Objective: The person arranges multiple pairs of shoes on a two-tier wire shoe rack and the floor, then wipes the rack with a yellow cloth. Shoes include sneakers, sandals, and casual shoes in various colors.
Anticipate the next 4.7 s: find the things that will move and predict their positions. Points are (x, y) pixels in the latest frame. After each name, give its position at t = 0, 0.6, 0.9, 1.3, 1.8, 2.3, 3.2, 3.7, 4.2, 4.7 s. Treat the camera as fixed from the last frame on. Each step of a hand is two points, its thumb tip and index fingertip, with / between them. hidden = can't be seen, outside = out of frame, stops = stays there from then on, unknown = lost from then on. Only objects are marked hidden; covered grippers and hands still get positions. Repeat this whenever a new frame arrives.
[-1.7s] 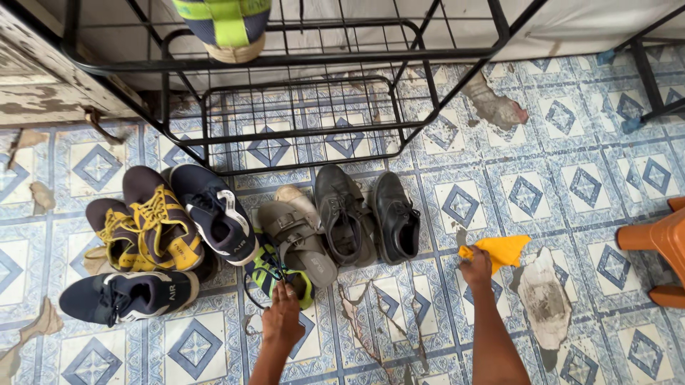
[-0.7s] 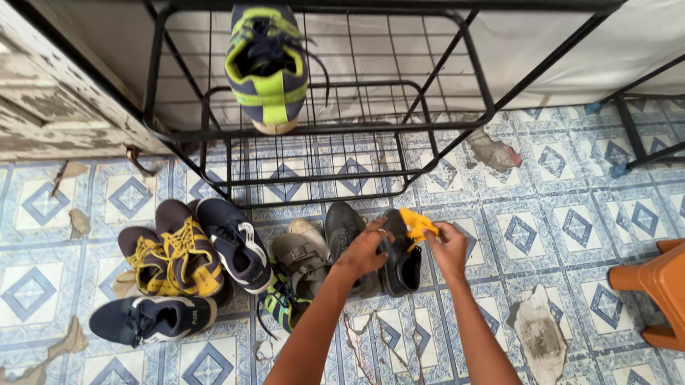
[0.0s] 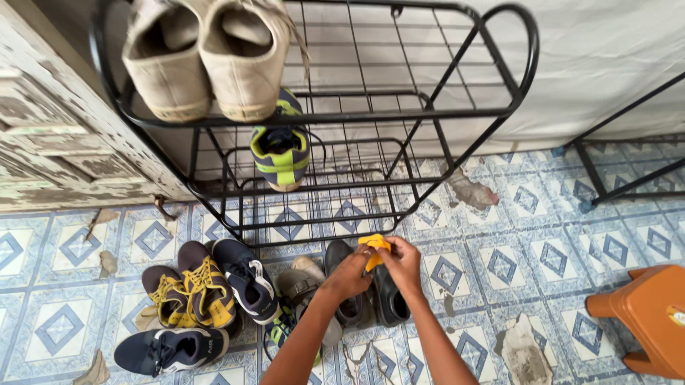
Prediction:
yellow cloth: (374, 249) (349, 234) (339, 202) (322, 141) (307, 139) (313, 148) (322, 167) (323, 167) (319, 151) (313, 149)
left hand: (369, 277)/(373, 251) (342, 261)/(346, 234) (337, 231)/(333, 202) (319, 184)/(316, 143) (299, 157)/(303, 143) (305, 138)/(309, 132) (314, 136)/(315, 138) (313, 140)/(314, 141) (314, 137)/(320, 133) (303, 140)/(310, 131)
right hand: (379, 248)/(380, 241) (350, 245)/(348, 215) (341, 208)/(340, 184) (327, 154)/(329, 123) (320, 149)/(310, 116) (329, 146)/(319, 136) (327, 145)/(325, 140) (330, 145)/(323, 137) (318, 156)/(318, 134) (318, 147)/(322, 134)

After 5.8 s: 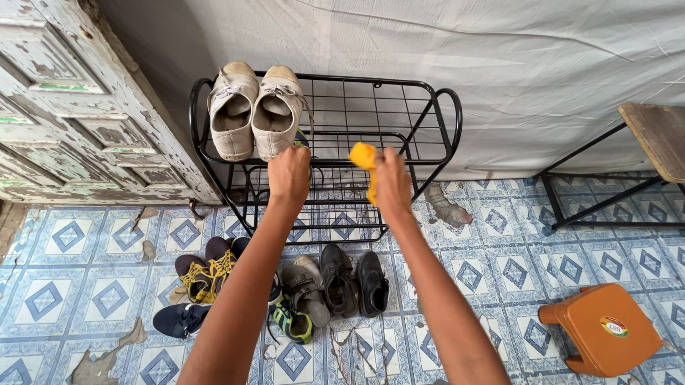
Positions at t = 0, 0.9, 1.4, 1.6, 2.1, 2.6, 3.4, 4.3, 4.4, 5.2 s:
yellow cloth: (366, 164) (394, 175) (381, 179) (372, 183) (420, 182) (421, 185) (343, 184) (326, 185) (326, 182) (310, 178)
left hand: (298, 165)/(303, 165) (298, 166)/(303, 166) (301, 165)/(306, 166) (300, 166)/(304, 166) (300, 165)/(305, 165) (304, 162)/(307, 164) (303, 164)/(308, 164) (287, 166)/(296, 160) (265, 153)/(274, 160) (212, 141)/(203, 144)
right hand: (381, 167)/(384, 160) (414, 171)/(407, 158) (399, 180)/(390, 158) (383, 174)/(381, 163) (439, 177)/(425, 161) (438, 177)/(426, 161) (358, 174)/(347, 163) (336, 173)/(326, 163) (337, 173)/(326, 161) (321, 174)/(308, 162)

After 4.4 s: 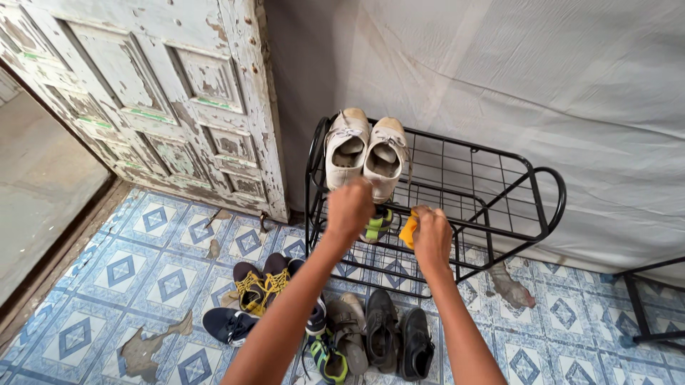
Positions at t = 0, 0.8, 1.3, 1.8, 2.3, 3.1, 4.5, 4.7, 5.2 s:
yellow cloth: (409, 229) (392, 221) (367, 223) (350, 219) (352, 221) (373, 224) (443, 224) (444, 225) (426, 214)
white canvas shoe: (385, 157) (385, 157) (385, 157) (385, 157) (381, 158) (391, 160) (418, 161) stops
left hand: (361, 188)/(366, 196) (312, 166)/(304, 167) stops
right hand: (422, 222)/(414, 209) (404, 219)/(394, 205) (381, 218)/(375, 207) (357, 195)/(366, 177) (359, 185)/(372, 175) (379, 189)/(391, 186) (447, 186)/(456, 180) (450, 187)/(458, 180) (423, 180)/(427, 161)

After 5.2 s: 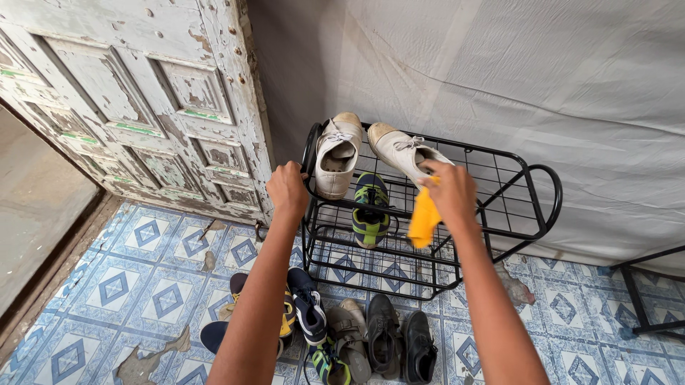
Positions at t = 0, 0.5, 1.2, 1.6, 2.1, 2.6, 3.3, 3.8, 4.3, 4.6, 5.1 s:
yellow cloth: (424, 216) (345, 226) (361, 220) (395, 221) (415, 224) (391, 230) (334, 218) (309, 209) (298, 211) (304, 205) (311, 170)
white canvas shoe: (338, 155) (337, 155) (345, 158) (360, 160) (372, 164) (360, 165) stops
right hand: (418, 181)/(422, 162) (334, 191)/(337, 171) (351, 185)/(358, 176) (389, 185)/(392, 170) (415, 185)/(413, 172) (392, 204)/(399, 200) (342, 221)/(333, 202) (313, 210)/(306, 191) (304, 184)/(308, 177) (309, 173)/(309, 164) (318, 154)/(311, 150)

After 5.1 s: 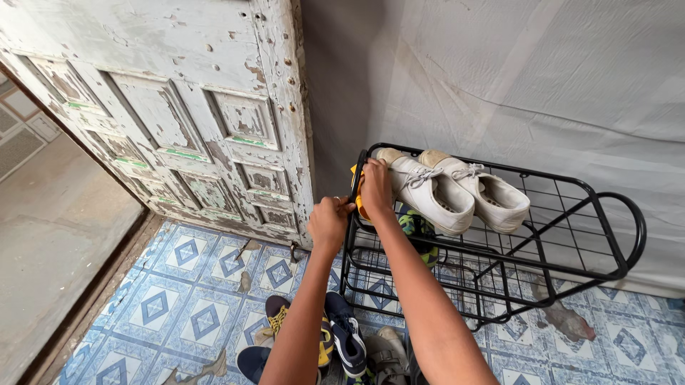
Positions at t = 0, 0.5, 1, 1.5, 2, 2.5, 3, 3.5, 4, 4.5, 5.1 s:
yellow cloth: (360, 192) (359, 191) (353, 196) (351, 213) (348, 208) (345, 186) (352, 172) (352, 182) (340, 206) (347, 232) (377, 240)
left hand: (351, 203)/(345, 200) (349, 204)/(344, 200) (346, 205)/(341, 200) (344, 204)/(339, 199) (335, 211)/(335, 202) (339, 209)/(331, 208) (350, 203)/(340, 203) (344, 208)/(338, 205) (336, 213)/(325, 209) (345, 209)/(338, 204) (346, 209)/(338, 203)
right hand: (367, 176)/(360, 172) (364, 168)/(365, 173) (360, 185)/(356, 179) (356, 205)/(357, 187) (354, 203)/(352, 184) (357, 167)/(358, 159) (360, 149)/(365, 144) (358, 165)/(364, 157) (349, 203)/(355, 194) (361, 225)/(359, 221) (381, 252)/(376, 234)

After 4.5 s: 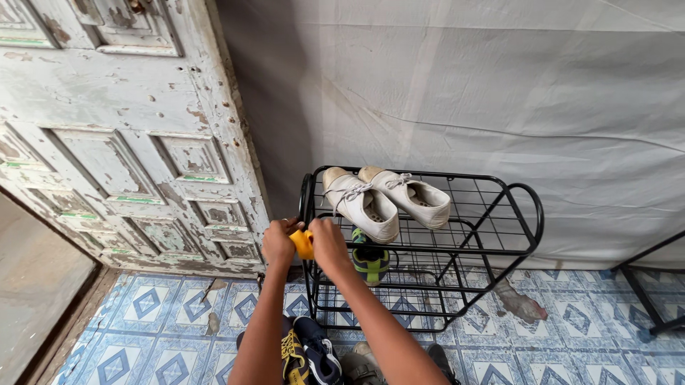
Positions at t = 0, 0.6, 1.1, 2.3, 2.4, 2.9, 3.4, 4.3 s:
yellow cloth: (303, 243) (331, 246) (358, 255) (439, 261) (441, 260) (473, 263) (505, 266) (525, 265)
right hand: (315, 234)/(313, 231) (336, 256)/(329, 240) (364, 264)/(358, 247) (449, 273)/(441, 252) (450, 273)/(442, 253) (480, 272)/(474, 254) (520, 272)/(510, 253) (539, 269)/(545, 254)

